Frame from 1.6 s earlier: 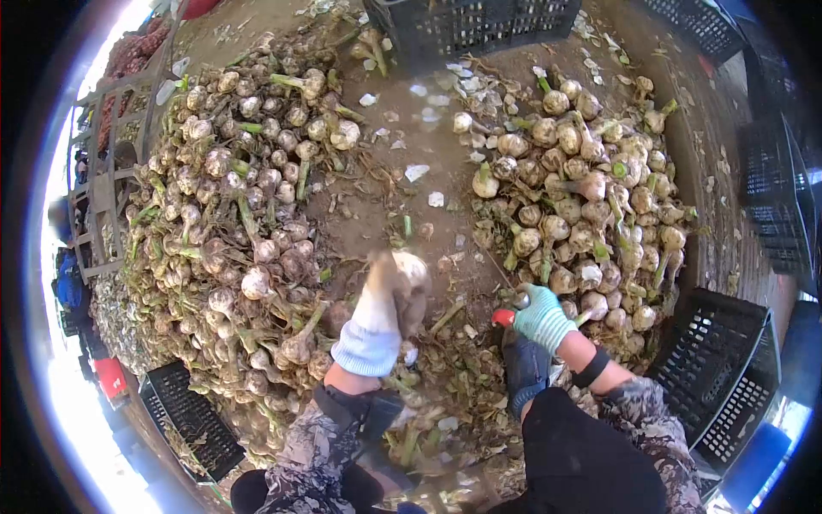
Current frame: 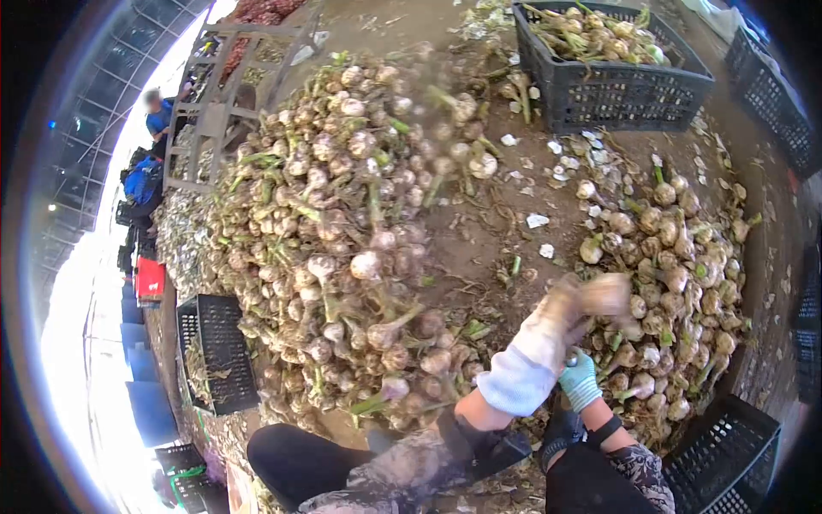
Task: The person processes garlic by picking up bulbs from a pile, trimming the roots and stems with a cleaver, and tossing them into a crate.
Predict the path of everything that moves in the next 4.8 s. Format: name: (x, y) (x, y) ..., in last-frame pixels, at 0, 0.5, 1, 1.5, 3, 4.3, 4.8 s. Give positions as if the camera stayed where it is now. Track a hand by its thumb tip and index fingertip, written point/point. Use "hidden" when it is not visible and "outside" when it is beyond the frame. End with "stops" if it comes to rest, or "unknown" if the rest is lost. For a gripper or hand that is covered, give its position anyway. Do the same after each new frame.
cleaver with wooden handle: hidden (571, 326) (504, 367) (566, 344) (561, 337) (575, 335) (543, 319)
large garlic bulb with green stem: hidden (439, 271) (495, 344) (491, 373) (643, 257) stops
purplish garlic bulb: hidden hidden (492, 294) (492, 294) (513, 311) (520, 380) (500, 302)
left hand: (577, 314)/(557, 287) (435, 272)/(428, 265) (495, 361)/(507, 343) (518, 409)/(529, 347) (515, 317)/(514, 298) (525, 394)/(520, 362) (474, 278)/(482, 288)
right hand: (546, 367)/(558, 350) (549, 370)/(565, 351) (537, 398)/(548, 373) (563, 376)/(578, 359) (558, 371)/(570, 353) (584, 381)/(598, 365) (510, 370)/(521, 358)

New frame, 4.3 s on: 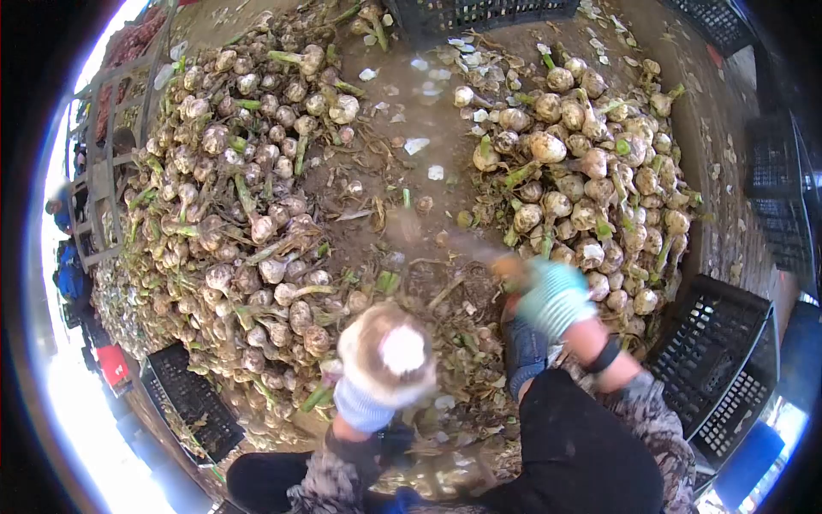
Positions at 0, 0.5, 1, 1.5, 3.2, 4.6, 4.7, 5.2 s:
cleaver with wooden handle: (488, 257) (443, 250) (469, 253) (490, 256) (475, 263) (490, 232) (486, 236) (405, 349)
purplish garlic bulb: (389, 350) (360, 253) (459, 148) (495, 87) stops
garlic bulb with long stem: (262, 229) (262, 229) (262, 229) (262, 229) (382, 258) (568, 143) stops
tan garlic bulb: hidden hidden hidden hidden hidden (344, 247) (379, 274) (402, 316)
white garlic bulb: hidden hidden hidden hidden hidden (310, 257) (339, 266) (409, 252)
left hand: (435, 350)/(408, 316) (343, 233)/(356, 240) (405, 204)/(390, 182) (320, 249)/(310, 234) (388, 243)/(388, 239) (372, 276)/(371, 258) (400, 294)/(388, 269) (377, 329)/(386, 295)
right hand: (517, 305)/(527, 283) (424, 320)/(435, 300) (468, 300)/(469, 285) (474, 299)/(480, 291) (485, 304)/(497, 281) (475, 294)/(486, 263) (470, 297)/(481, 265) (459, 355)/(458, 325)

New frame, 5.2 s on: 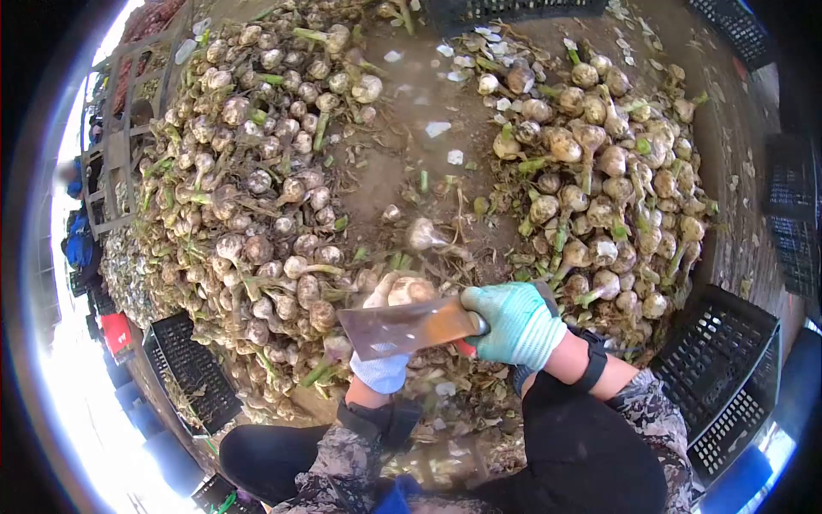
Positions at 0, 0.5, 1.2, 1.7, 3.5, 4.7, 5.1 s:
cleaver with wooden handle: (411, 328) (414, 346) (458, 284) (528, 239) (471, 264) (424, 277) (467, 271)
tan garlic bulb: (411, 293) (426, 309) (357, 239) (589, 140) stops
white garlic bulb: (421, 234) (421, 234) (425, 228) (427, 225) (411, 311) (424, 248) (425, 292)
left hand: (384, 305)/(396, 273) (402, 339)/(415, 311) (338, 229)/(355, 223) (441, 220)/(446, 229) (434, 341)/(433, 290) (442, 282)/(437, 247) (437, 305)/(456, 270)
right hand: (465, 339)/(467, 308) (473, 354)/(474, 323) (448, 335)/(456, 314) (510, 291)/(518, 275) (509, 308)/(513, 282) (474, 301)/(477, 265) (493, 307)/(498, 279)

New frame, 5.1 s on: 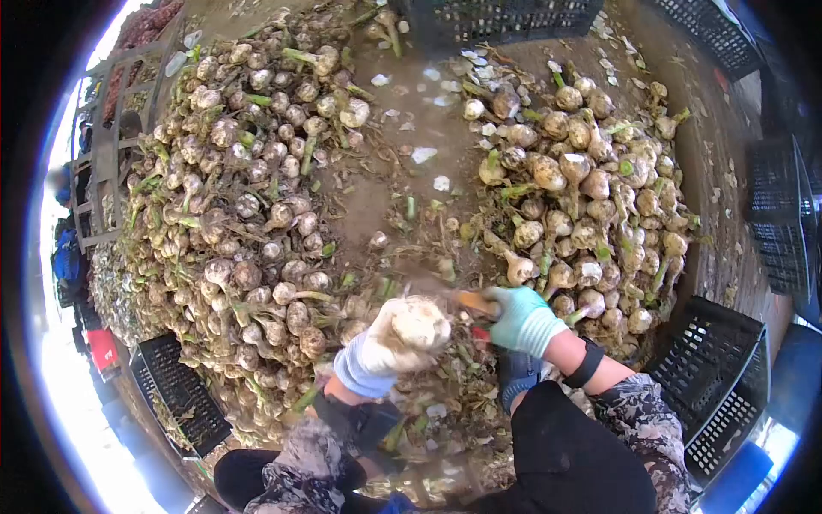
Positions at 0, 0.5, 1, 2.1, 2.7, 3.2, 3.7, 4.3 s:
cleaver with wooden handle: (456, 298) (492, 278) (487, 269) (431, 311) (464, 245) (522, 247) (506, 260) (509, 243)
small garlic bulb with stem: hidden hidden (348, 253) (434, 299) (396, 239) (418, 230) (448, 218) hidden
left hand: (430, 333)/(447, 299) (318, 224)/(310, 202) (362, 295)/(362, 268) (449, 343)/(441, 302) (407, 249)/(394, 221) (386, 216)/(405, 218) (465, 225)/(443, 216) (345, 274)/(327, 248)
right hand: (482, 332)/(486, 305) (486, 322)/(493, 301) (488, 324)/(497, 296) (482, 327)/(490, 304) (432, 318)/(447, 292) (464, 305)/(475, 292) (484, 302)/(484, 288) (485, 304)/(495, 286)

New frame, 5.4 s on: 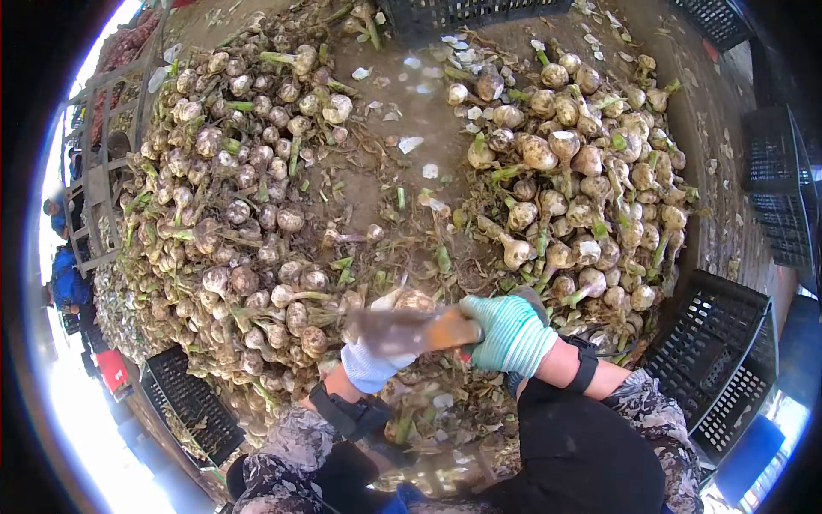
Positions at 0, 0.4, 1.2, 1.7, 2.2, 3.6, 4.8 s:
cleaver with wooden handle: (414, 330) (469, 250) (479, 251) (499, 243) (498, 246) (474, 232) (494, 247)
dirty garlic bulb: (411, 303) (374, 248) hidden hidden hidden hidden hidden
left hand: (427, 346)/(422, 300) (367, 240)/(389, 260) (355, 243)/(354, 243) (292, 218)/(273, 207) (281, 167)/(272, 144) (307, 220)/(311, 195) outside
right hand: (468, 335)/(475, 307) (464, 311)/(476, 285) (473, 308)/(486, 287) (489, 301)/(494, 282) (486, 300)/(494, 282) (462, 289)/(478, 277) (478, 300)/(501, 274)

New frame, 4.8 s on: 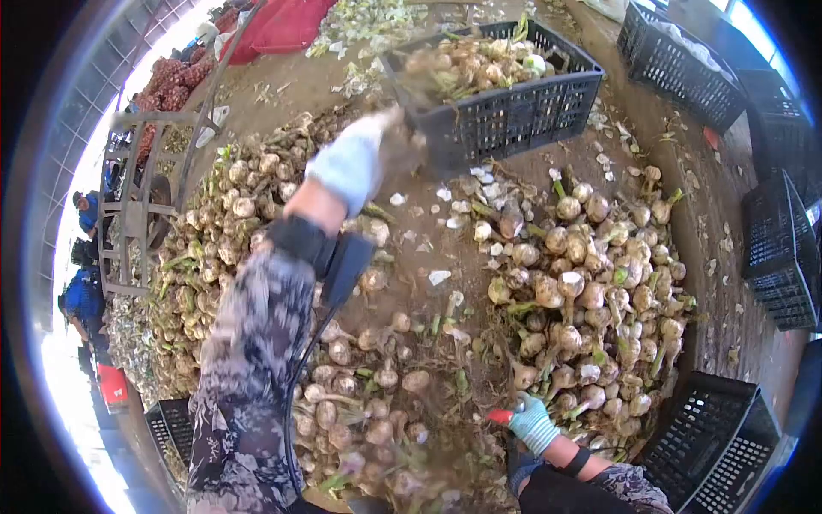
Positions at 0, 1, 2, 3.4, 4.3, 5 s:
cleaver with wooden handle: (505, 373) (524, 374) (509, 379) (516, 383) (470, 327) (532, 317)
left hand: (392, 123)/(404, 124) (360, 330)/(332, 317) (313, 329)/(285, 290) (320, 393)/(311, 353) (331, 458)/(330, 441) (483, 373)/(458, 330)
right hand: (488, 417)/(510, 394) (505, 421)/(516, 409) (489, 421)/(502, 402) (496, 434)/(511, 413) (485, 368)/(499, 348) (524, 373)/(533, 348)

